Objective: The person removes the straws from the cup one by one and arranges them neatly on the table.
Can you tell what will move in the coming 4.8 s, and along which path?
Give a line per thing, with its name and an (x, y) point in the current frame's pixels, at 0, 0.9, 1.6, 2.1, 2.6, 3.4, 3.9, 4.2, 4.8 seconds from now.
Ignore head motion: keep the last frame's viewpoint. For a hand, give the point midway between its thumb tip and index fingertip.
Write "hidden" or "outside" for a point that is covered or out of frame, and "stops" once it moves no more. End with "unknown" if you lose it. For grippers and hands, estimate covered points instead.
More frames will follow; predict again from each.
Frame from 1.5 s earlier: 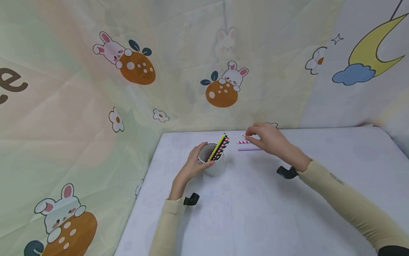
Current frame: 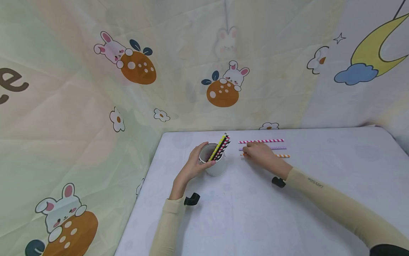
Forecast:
right hand: (248, 156) (248, 159) (248, 159) (247, 159) (247, 161) (242, 155) (236, 149) (230, 148) (223, 147)

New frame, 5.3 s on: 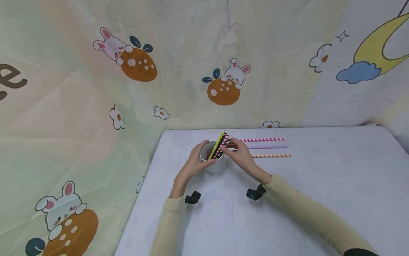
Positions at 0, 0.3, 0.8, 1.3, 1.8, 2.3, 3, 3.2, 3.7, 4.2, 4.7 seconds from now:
red and white striped straw: (221, 146) (221, 146) (221, 146) (222, 143) (225, 140) (231, 134) (239, 125) (242, 122) (248, 118) (253, 122) (253, 139)
right hand: (224, 145) (223, 146) (223, 146) (224, 141) (229, 136) (236, 128) (247, 118) (250, 116) (256, 113) (260, 117) (255, 136)

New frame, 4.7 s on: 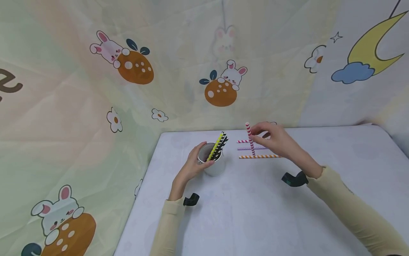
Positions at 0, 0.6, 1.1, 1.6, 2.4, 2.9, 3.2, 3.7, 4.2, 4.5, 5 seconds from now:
red and white striped straw: (251, 140) (257, 152) (266, 160) (267, 165) stops
right hand: (252, 137) (256, 155) (259, 162) (257, 165) (257, 166) (257, 166) (257, 166) (257, 166) (252, 163) (249, 158) (244, 153)

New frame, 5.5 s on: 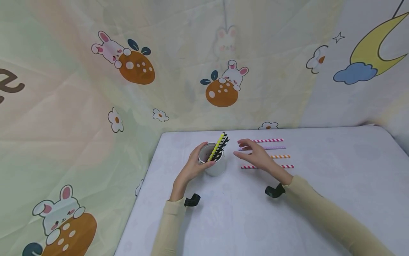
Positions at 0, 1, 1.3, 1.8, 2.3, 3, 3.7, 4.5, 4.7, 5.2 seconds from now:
black and white striped straw: (219, 146) (219, 146) (219, 146) (219, 147) (219, 147) (219, 146) (221, 142) (228, 133) (231, 130) (240, 123)
right hand: (238, 148) (225, 144) (223, 144) (221, 145) (220, 146) (222, 145) (224, 139) (232, 128) (235, 126) (247, 117)

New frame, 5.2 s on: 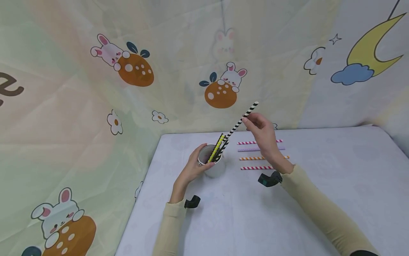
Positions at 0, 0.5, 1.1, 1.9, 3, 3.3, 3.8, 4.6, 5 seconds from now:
black and white striped straw: (239, 124) (253, 117) (254, 129) (255, 154) (267, 175) (268, 176) stops
right hand: (246, 118) (259, 115) (258, 127) (253, 155) (260, 176) (260, 177) (261, 179) stops

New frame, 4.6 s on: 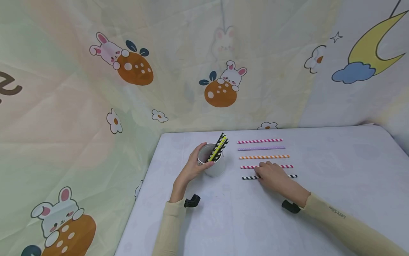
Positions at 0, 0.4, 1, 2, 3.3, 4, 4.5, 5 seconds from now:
right hand: (261, 179) (261, 180) (257, 175) (244, 152) (222, 146) (220, 146) stops

